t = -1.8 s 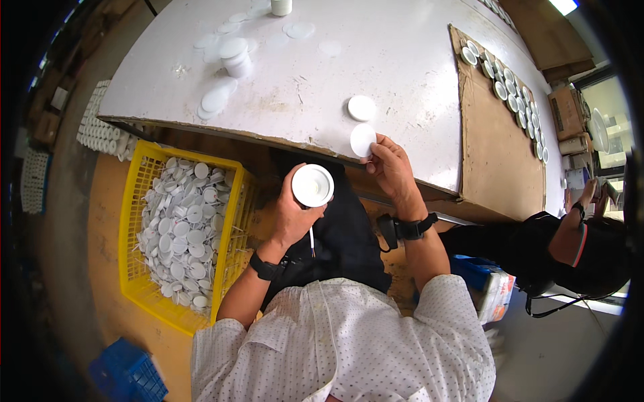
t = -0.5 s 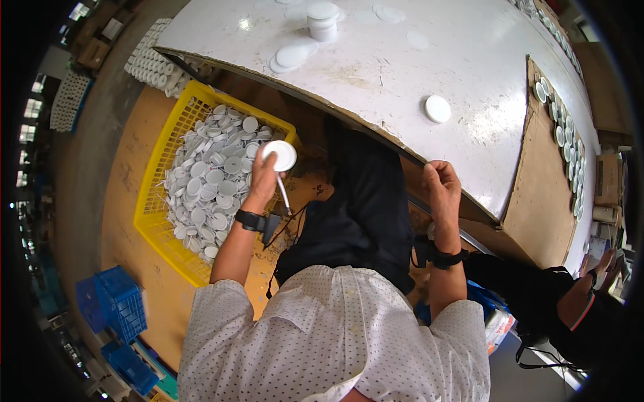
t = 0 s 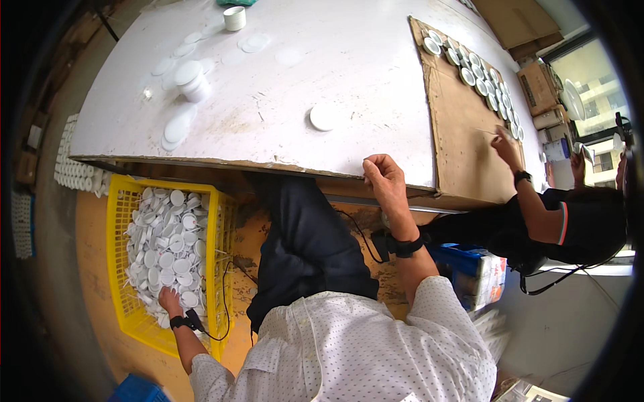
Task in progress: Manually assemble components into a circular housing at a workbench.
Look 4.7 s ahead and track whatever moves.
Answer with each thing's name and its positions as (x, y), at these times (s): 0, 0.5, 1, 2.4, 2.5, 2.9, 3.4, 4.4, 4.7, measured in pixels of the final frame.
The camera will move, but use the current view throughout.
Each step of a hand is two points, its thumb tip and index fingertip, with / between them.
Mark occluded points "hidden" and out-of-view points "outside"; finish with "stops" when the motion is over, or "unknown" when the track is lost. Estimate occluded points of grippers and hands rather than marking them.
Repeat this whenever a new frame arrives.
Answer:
white round lamp housing with wire: hidden (481, 130) (471, 122) (282, 223) (284, 223) (283, 206) (287, 206) (183, 239) hidden
thin white diffuser disc: hidden hidden hidden (335, 106) (340, 109) (325, 147) (291, 203) (183, 239) hidden
left hand: (166, 286)/(164, 284) (224, 248)/(224, 242) (229, 254)/(229, 248) (294, 241)/(278, 205) (294, 240)/(277, 203) (298, 225)/(277, 185) (296, 211)/(285, 186) (183, 237)/(176, 232) (154, 301)/(153, 300)
right hand: (365, 161)/(366, 163) (453, 125)/(475, 125) (462, 123)/(484, 123) (340, 102)/(345, 109) (345, 106)/(346, 115) (335, 153)/(326, 148) (315, 216)/(297, 202) (337, 190)/(331, 177) (363, 174)/(360, 160)

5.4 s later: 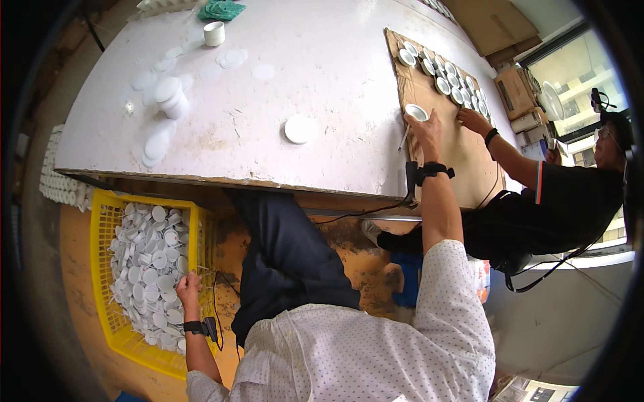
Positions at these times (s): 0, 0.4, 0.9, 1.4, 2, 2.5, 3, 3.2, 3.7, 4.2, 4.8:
white round lamp housing with wire: (416, 114) (374, 123) (257, 230) (258, 238) (269, 221) (265, 226) (192, 240) (142, 274) hidden hidden hidden
thin white diffuser disc: hidden hidden hidden (309, 124) (274, 220) (266, 225) (192, 239) (142, 273) hidden hidden hidden
left hand: (188, 272)/(194, 274) (241, 252)/(232, 235) (278, 243)/(249, 213) (276, 251)/(248, 222) (283, 236)/(258, 202) (272, 232)/(256, 207) (179, 238)/(190, 230) (139, 275)/(138, 272) (188, 282)/(186, 279) (212, 295)/(211, 291) (213, 288)/(213, 285)
right hand: (408, 116)/(433, 110) (363, 134)/(390, 104) (290, 163)/(304, 133) (313, 120)/(318, 123) (279, 209)/(277, 205) (268, 219)/(280, 216) (280, 208)/(283, 206) (315, 180)/(316, 179) (237, 163)/(242, 109) (173, 116)/(163, 79) (175, 111)/(162, 84)

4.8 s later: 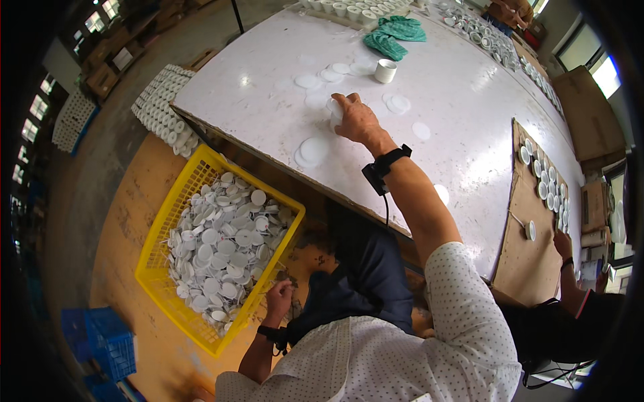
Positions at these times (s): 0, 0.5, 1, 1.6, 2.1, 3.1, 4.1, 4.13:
tall stack of white discs: (334, 112) (431, 158) (444, 190) stops
white round lamp housing with wire: (530, 230) (530, 230) (530, 230) (531, 227) (454, 259) (372, 268) (413, 260) (412, 260)
thin white diffuser disc: hidden hidden hidden hidden hidden (454, 186) (406, 255) (406, 255)
left hand: (289, 287)/(290, 284) (296, 286)/(297, 282) (300, 286)/(301, 282) (305, 281)/(306, 277) (406, 282)/(411, 247) (372, 283)/(368, 253) (407, 264)/(402, 241) (406, 263)/(402, 241)
right hand: (339, 128)/(334, 97) (425, 173)/(428, 136) (436, 208)/(457, 165) (525, 222)/(541, 228) (435, 271)/(465, 228) (464, 181)/(462, 181) (414, 274)/(413, 263) (413, 275)/(412, 263)

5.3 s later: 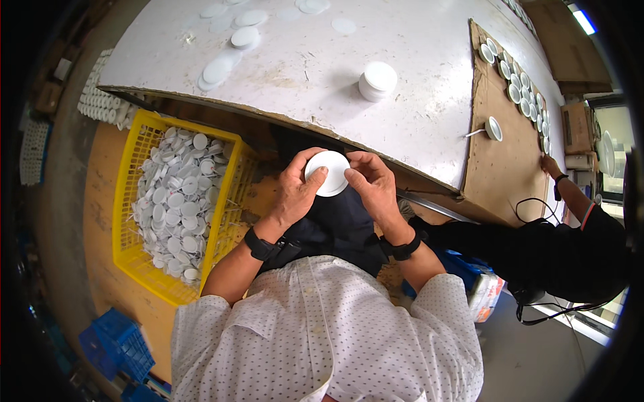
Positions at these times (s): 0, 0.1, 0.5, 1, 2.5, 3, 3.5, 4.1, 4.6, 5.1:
white round lamp housing with wire: (327, 173) (328, 174) (328, 178) (323, 180) (174, 192) hidden hidden hidden hidden hidden
thin white diffuser disc: (328, 173) (329, 173) (329, 177) (324, 179) (175, 191) hidden hidden hidden hidden hidden
white round lamp housing with wire: (493, 129) (493, 129) (493, 129) (493, 129) (494, 127) (384, 139) (286, 174) (284, 183) (290, 199) (324, 195)
thin white diffuser disc: hidden hidden hidden hidden hidden hidden hidden (394, 77) (406, 101) (330, 188)
left hand: (326, 168)/(325, 154) (328, 171)/(328, 155) (326, 171)/(328, 159) (323, 174)/(323, 160) (172, 192)/(168, 187) (276, 196)/(268, 163) (306, 191)/(287, 157) (302, 200)/(283, 167) (306, 209)/(289, 175) (330, 207)/(323, 164)
right hand: (344, 173)/(348, 159) (341, 170)/(347, 163) (337, 171)/(350, 172) (335, 168)/(344, 173) (486, 122)/(507, 127) (373, 163)/(404, 115) (373, 99)/(396, 90) (406, 75)/(405, 84) (415, 106)/(410, 104) (351, 199)/(340, 189)

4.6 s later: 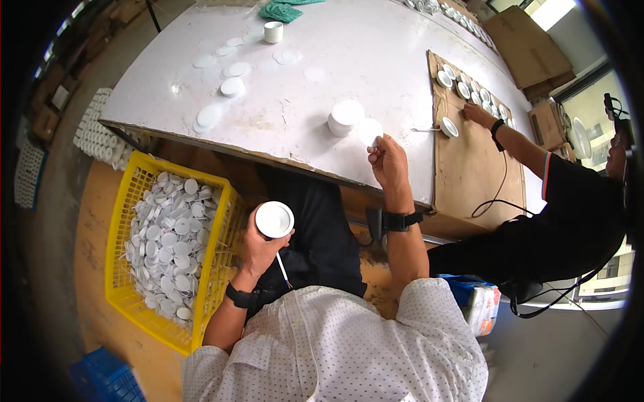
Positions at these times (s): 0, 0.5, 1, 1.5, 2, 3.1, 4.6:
white round lamp housing with wire: (274, 219) (302, 212) (295, 211) (308, 200) (179, 235) hidden hidden
thin white diffuser disc: (369, 132) (308, 211) (299, 210) (298, 204) (177, 237) hidden hidden
white round lamp housing with wire: (449, 127) (449, 127) (449, 127) (449, 127) (449, 127) (277, 211) (292, 210)
left hand: (290, 234)/(273, 205) (310, 228)/(301, 191) (300, 214)/(296, 195) (294, 208)/(292, 191) (173, 234)/(173, 231) (294, 227)/(277, 198) (301, 220)/(288, 193)
right hand: (377, 135)/(373, 134) (328, 221)/(317, 210) (312, 228)/(305, 214) (311, 222)/(307, 203) (443, 124)/(458, 129) (351, 139)/(366, 128) (302, 206)/(304, 204)

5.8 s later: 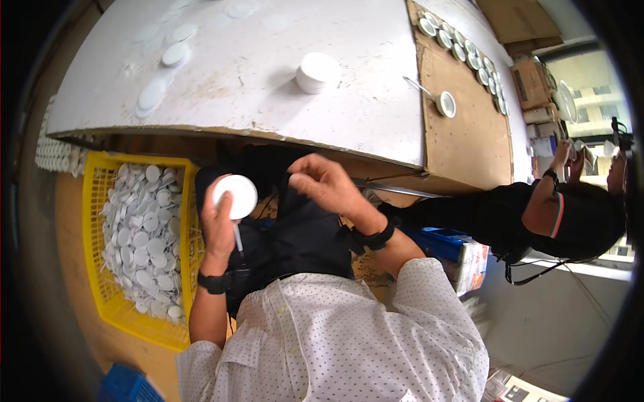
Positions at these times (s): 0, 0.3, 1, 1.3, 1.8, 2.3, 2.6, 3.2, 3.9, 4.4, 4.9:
white round lamp housing with wire: (234, 196) (130, 224) hidden hidden hidden hidden hidden hidden hidden hidden hidden
thin white diffuser disc: (234, 195) (130, 223) hidden hidden hidden hidden hidden hidden hidden hidden hidden
white round lamp housing with wire: (446, 104) (449, 101) (322, 178) (279, 201) (235, 199) (239, 208) (254, 202) (261, 190) (259, 198) (270, 209) (271, 199)
thin white diffuser disc: hidden hidden hidden hidden hidden (331, 71) (337, 102) (274, 183) (264, 193) (269, 197) (262, 191)
left hand: (227, 194)/(226, 179) (132, 225)/(125, 218) (289, 221)/(280, 169) (288, 227)/(278, 177) (259, 213)/(233, 183) (262, 218)/(233, 194) (273, 216)/(244, 187) (276, 211)/(259, 171) (261, 197)/(253, 179) (280, 210)/(256, 181) (256, 189)/(250, 175)
right hand: (299, 174)/(301, 169) (435, 98)/(458, 94) (331, 203)/(325, 143) (294, 228)/(274, 165) (329, 107)/(341, 95) (340, 65)/(345, 77) (348, 101)/(342, 105) (297, 193)/(278, 179) (281, 210)/(267, 196) (282, 195)/(287, 183) (335, 176)/(329, 168)

